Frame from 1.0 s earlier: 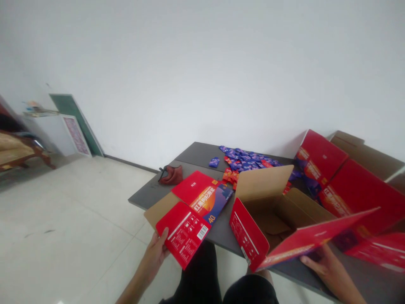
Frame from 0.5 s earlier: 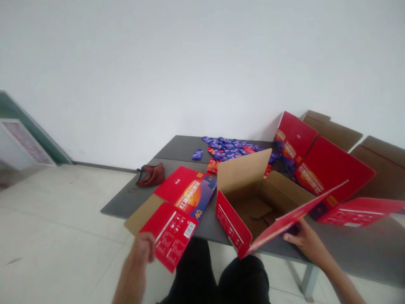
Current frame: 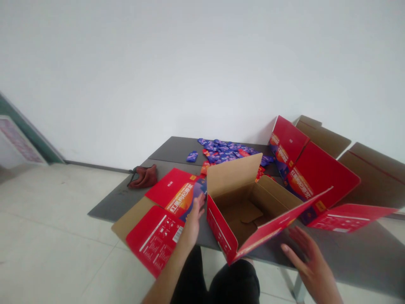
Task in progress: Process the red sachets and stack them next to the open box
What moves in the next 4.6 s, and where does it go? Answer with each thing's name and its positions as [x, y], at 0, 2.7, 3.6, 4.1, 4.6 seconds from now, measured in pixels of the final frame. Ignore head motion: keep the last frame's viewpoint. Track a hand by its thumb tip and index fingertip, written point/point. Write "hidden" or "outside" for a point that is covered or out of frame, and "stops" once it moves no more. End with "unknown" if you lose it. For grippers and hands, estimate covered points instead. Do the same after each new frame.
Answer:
red cardboard box: [250, 211] [178, 135] [176, 132] stops
left hand: [195, 198]/[203, 194] [167, 145]/[166, 143] [177, 152]/[176, 148] [129, 193]/[123, 201] unknown
right hand: [281, 246]/[289, 228] [186, 159]/[185, 150] [204, 177]/[202, 177] [203, 190]/[201, 180] [194, 185]/[200, 181]

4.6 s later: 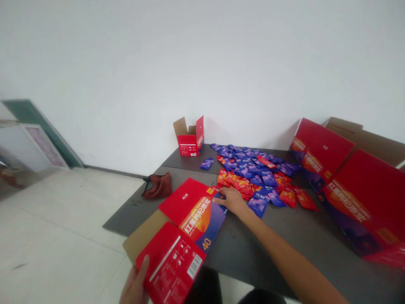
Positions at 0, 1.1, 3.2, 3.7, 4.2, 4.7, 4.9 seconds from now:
red cardboard box: [182, 235] [278, 243] [226, 194] [184, 161] [184, 161] [180, 156] [181, 156]
right hand: [213, 198]/[218, 193] [298, 279]/[302, 242] [256, 224]/[253, 214] [205, 159]/[204, 152] [200, 157]/[201, 155] [196, 162]/[195, 166] [195, 164]/[194, 166]

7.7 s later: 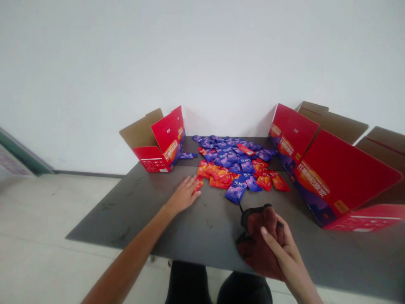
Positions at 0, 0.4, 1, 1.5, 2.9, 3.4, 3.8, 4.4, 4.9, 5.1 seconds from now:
brown cloth: [259, 241] [277, 252] [213, 225] [213, 200] [203, 236] [202, 230] [212, 198] [210, 203] [212, 200] [201, 239]
red sachet: [198, 185] [216, 224] [216, 228] [217, 231] [222, 214] [221, 209] [216, 231] [216, 235] [216, 233] [220, 215]
left hand: [201, 190]/[201, 181] [218, 240]/[220, 219] [215, 264]/[217, 252] [214, 269]/[217, 252] [213, 267]/[213, 260] [214, 267]/[214, 258] [215, 267]/[216, 250] [215, 268]/[216, 252] [215, 267]/[216, 250] [213, 266]/[212, 262]
right hand: [263, 228]/[268, 213] [282, 234]/[282, 226] [211, 243]/[205, 225] [218, 208]/[215, 197] [209, 242]/[203, 232] [211, 230]/[204, 220] [216, 203]/[214, 197] [214, 209]/[209, 200] [217, 204]/[212, 196] [207, 240]/[200, 229]

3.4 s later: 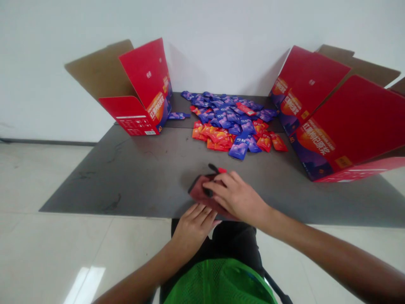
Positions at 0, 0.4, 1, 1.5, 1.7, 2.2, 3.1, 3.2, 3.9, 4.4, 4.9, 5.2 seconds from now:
brown cloth: [206, 193] [213, 161] [213, 166] [215, 163] [206, 200] [207, 178] [211, 168] [213, 159] [212, 163] [213, 160] [211, 180] [214, 160]
red sachet: [222, 171] [218, 191] [217, 195] [218, 193] [220, 177] [217, 203] [217, 194] [218, 190] [218, 193] [217, 191] [216, 200] [218, 192]
right hand: [215, 192]/[207, 183] [218, 166]/[214, 160] [217, 171]/[210, 163] [219, 167]/[213, 159] [211, 201]/[203, 191] [214, 183]/[207, 174] [216, 173]/[211, 166] [218, 162]/[214, 156] [216, 166]/[211, 158] [217, 163]/[214, 158] [214, 181]/[209, 174] [217, 164]/[213, 156]

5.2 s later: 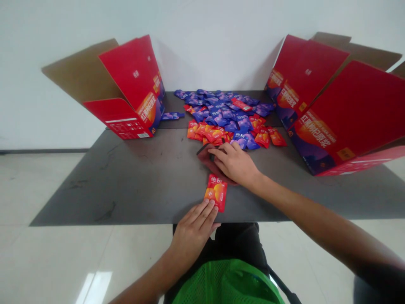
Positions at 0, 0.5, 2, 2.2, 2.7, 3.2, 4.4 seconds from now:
brown cloth: [210, 159] [212, 160] [264, 184] [259, 168] [216, 190] [219, 165] [213, 177]
red sachet: [216, 193] [217, 190] [228, 180] [228, 180] [229, 170] [222, 192] [219, 200]
left hand: [218, 223]/[218, 209] [220, 224]/[219, 209] [228, 220]/[229, 206] [232, 224]/[231, 207] [227, 225]/[230, 215] [229, 224]/[230, 215] [226, 225]/[229, 219]
right hand: [214, 163]/[209, 155] [217, 161]/[214, 157] [267, 178]/[261, 167] [259, 164]/[254, 152] [218, 190]/[211, 180] [225, 170]/[218, 159] [219, 179]/[211, 168]

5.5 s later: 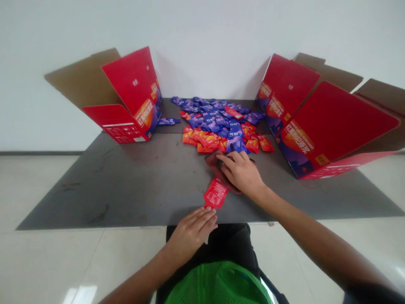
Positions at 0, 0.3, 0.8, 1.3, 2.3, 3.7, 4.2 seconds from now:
brown cloth: [219, 166] [207, 191] [220, 168] [217, 173] [250, 185] stops
red sachet: [216, 193] [206, 206] [215, 196] [214, 198] [212, 204] [118, 158] [128, 158]
left hand: [215, 227]/[220, 219] [214, 226]/[218, 220] [209, 228]/[216, 223] [209, 227]/[216, 223] [202, 232]/[212, 222] [109, 163]/[110, 161] [185, 161]/[186, 160]
right hand: [221, 168]/[216, 159] [208, 192]/[201, 183] [222, 170]/[217, 161] [219, 174]/[216, 167] [250, 202]/[248, 181] stops

